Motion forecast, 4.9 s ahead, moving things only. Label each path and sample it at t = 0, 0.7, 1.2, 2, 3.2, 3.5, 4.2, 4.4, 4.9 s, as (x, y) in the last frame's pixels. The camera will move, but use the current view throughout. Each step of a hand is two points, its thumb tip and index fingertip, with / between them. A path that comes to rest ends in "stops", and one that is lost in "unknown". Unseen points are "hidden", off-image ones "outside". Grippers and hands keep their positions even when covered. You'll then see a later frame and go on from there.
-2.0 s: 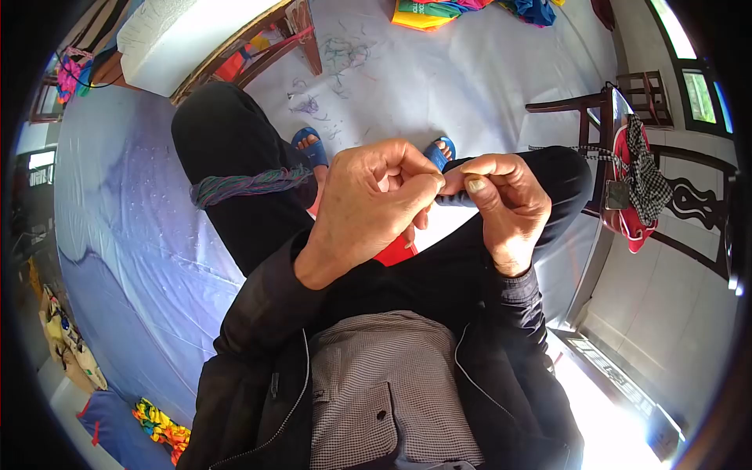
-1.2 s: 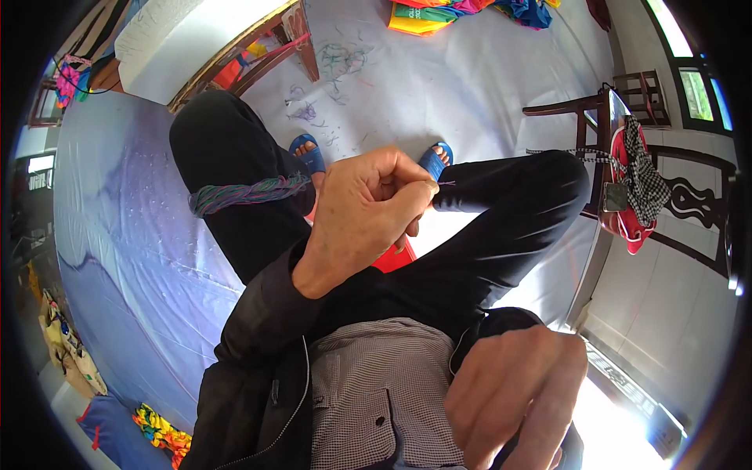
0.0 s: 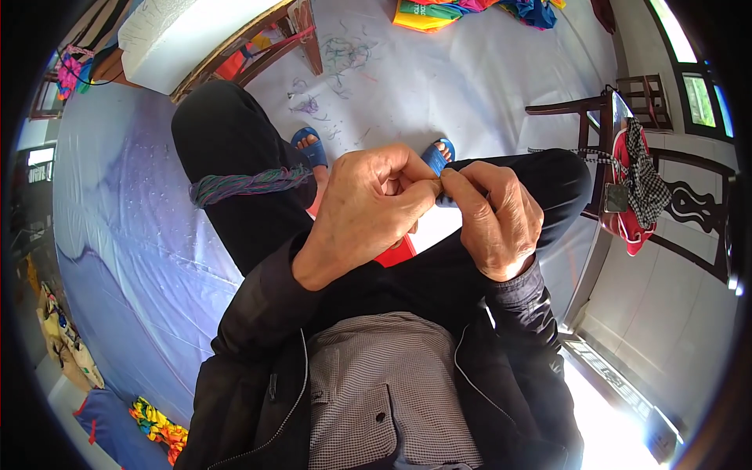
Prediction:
purple thread: (442, 180) (446, 185) (445, 185) (445, 183) hidden hidden (444, 205) stops
left hand: (429, 186)/(434, 189) (432, 188)/(433, 187) (430, 188)/(431, 185) (430, 189)/(431, 183) (433, 203)/(442, 193) (428, 198)/(434, 191) stops
right hand: (455, 201)/(454, 169) (457, 194)/(459, 175) (453, 189)/(460, 176) (455, 187)/(457, 174) (462, 178)/(452, 170) (443, 208)/(438, 201) (442, 219)/(447, 222) (441, 220)/(448, 222) (440, 223)/(461, 227)

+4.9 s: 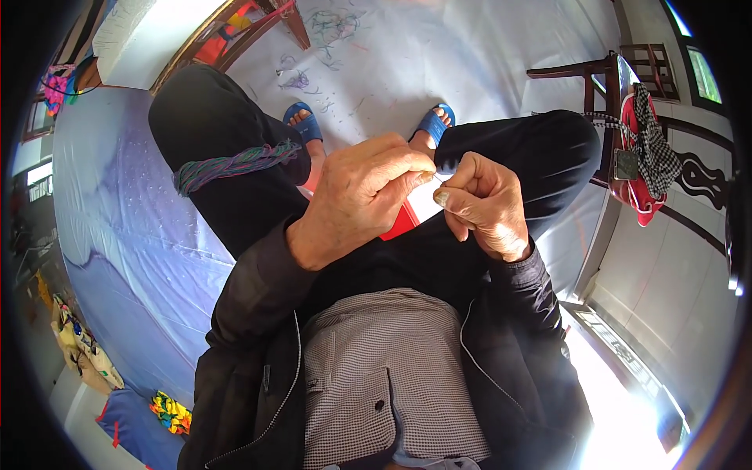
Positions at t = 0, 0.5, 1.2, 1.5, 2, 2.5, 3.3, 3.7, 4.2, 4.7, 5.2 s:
sewing needle: hidden hidden hidden hidden hidden hidden (440, 179) (436, 178) (434, 182) (425, 170) (417, 160)
purple thread: (439, 177) (438, 187) (425, 191) (426, 188) (428, 183) (454, 177) (448, 177) (438, 178) (437, 180) hidden hidden
left hand: (417, 169)/(432, 166) (415, 182)/(417, 184) (401, 190)/(401, 187) (401, 190)/(401, 187) (395, 185)/(395, 182) (404, 181)/(413, 147) (425, 187)/(424, 182) (423, 186)/(422, 181) (422, 190)/(419, 186) (415, 180)/(417, 176) (420, 169)/(419, 163)
right hand: (436, 192)/(460, 195) (446, 197)/(464, 198) (449, 206)/(465, 202) (452, 197)/(467, 191) (468, 190)/(485, 167) (459, 186)/(483, 170) (465, 169)/(478, 152) (450, 176)/(449, 172) (449, 176)/(445, 175) (441, 173)/(434, 161) (445, 170)/(446, 163)

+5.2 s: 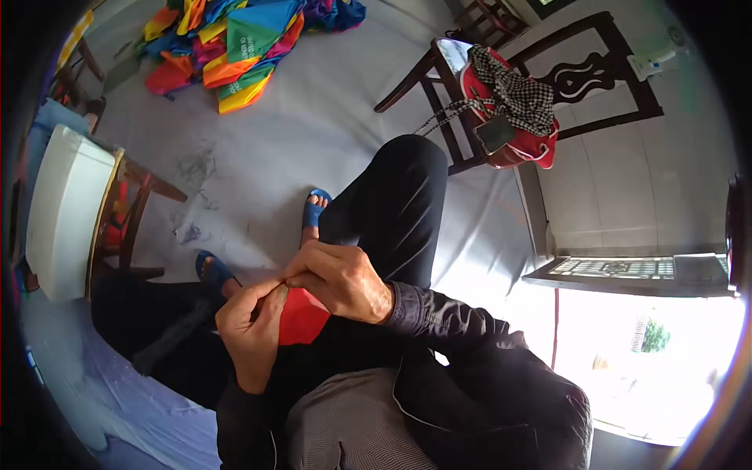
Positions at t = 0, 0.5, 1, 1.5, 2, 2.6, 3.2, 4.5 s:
sewing needle: (280, 278) (275, 272) (261, 259) (245, 266) (257, 266) hidden hidden hidden
left hand: (282, 286)/(280, 282) (269, 279)/(270, 274) (251, 266)/(255, 263) (240, 278)/(245, 267) (249, 276)/(259, 268) (266, 283)/(267, 279) (270, 290)/(273, 283) (272, 292)/(274, 287)
right hand: (301, 275)/(296, 271) (488, 90)/(492, 93) (484, 91)/(487, 94) (495, 83)/(498, 81) (414, 111)/(396, 111) (284, 293)/(294, 284) (291, 296)/(299, 291) (292, 297)/(306, 297)

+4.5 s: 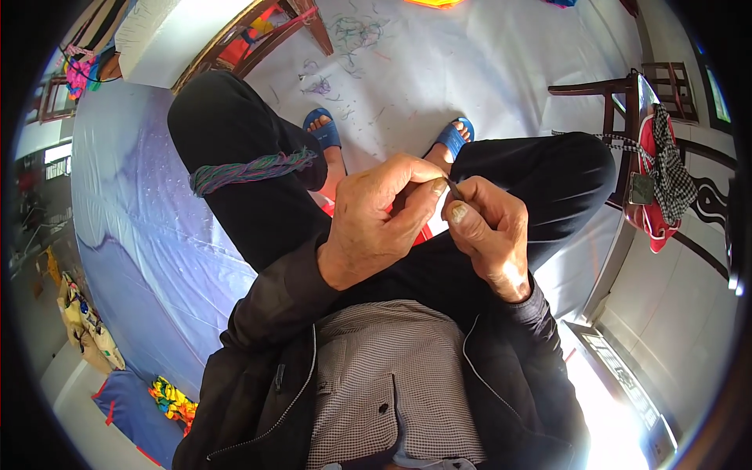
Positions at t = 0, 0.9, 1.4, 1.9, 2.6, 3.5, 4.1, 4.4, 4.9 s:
left hand: (423, 185)/(432, 182) (426, 186)/(433, 185) (429, 185)/(434, 179) (440, 185)/(437, 184) (435, 182)/(432, 177) (428, 188)/(436, 170) (434, 188)/(446, 171) (401, 174)/(405, 163) (412, 158)/(419, 161)

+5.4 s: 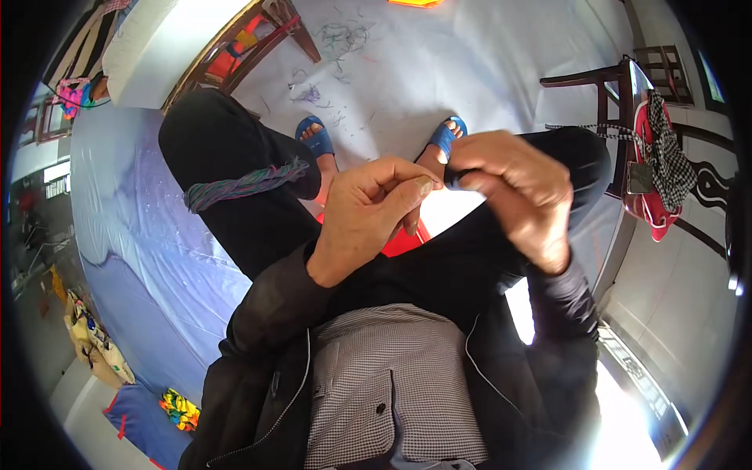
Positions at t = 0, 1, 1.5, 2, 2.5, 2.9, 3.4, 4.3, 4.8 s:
sewing needle: (438, 182) (421, 196) (302, 177) (235, 124) outside outside outside outside hidden
purple thread: hidden (519, 168) (454, 143) (424, 95) (420, 20) (421, 12) (422, 15) hidden hidden
left hand: (422, 183)/(433, 186) (407, 202)/(410, 204) (289, 179)/(294, 181) (220, 128)/(227, 123) outside outside outside outside outside
right hand: (471, 176)/(461, 160) (654, 133)/(646, 128) (640, 127)/(633, 124) (632, 128)/(626, 123) (613, 113)/(609, 113) (605, 109)/(601, 110) (603, 108)/(602, 111) (576, 121)/(577, 123) (590, 113)/(589, 121)

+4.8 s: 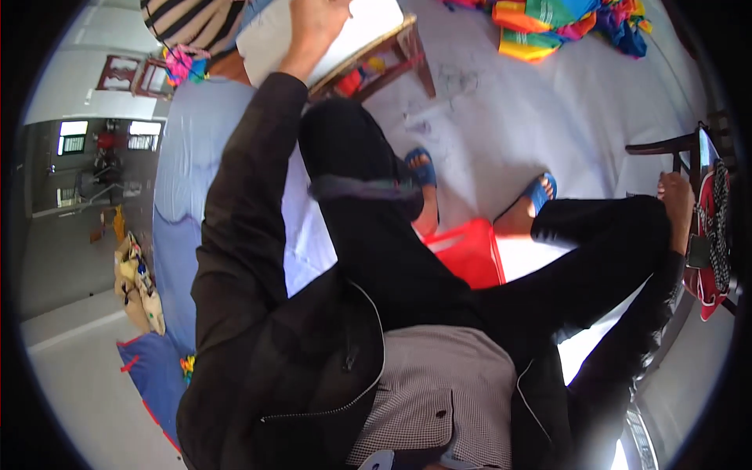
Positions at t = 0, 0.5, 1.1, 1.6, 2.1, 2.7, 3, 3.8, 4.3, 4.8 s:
small bunch of dark green and purple threads: hidden hidden (411, 190) (417, 193) (440, 185) (435, 186) (422, 178) (422, 184) (421, 179) (424, 194)
left hand: outside (349, 133)/(354, 114) (351, 164)/(352, 147) (354, 162)/(358, 146) (365, 162)/(368, 149) (430, 196)/(434, 176) (420, 178)/(429, 176) (416, 172)/(424, 170) (414, 169)/(420, 166) (412, 187)/(419, 181)
right hand: (659, 179)/(658, 187) (476, 209)/(473, 203) (423, 184)/(419, 179) (429, 192)/(428, 187) (459, 183)/(458, 181) (446, 187)/(444, 183) (451, 180)/(445, 177) (448, 201)/(441, 191) (458, 197)/(457, 192) (525, 173)/(516, 179)

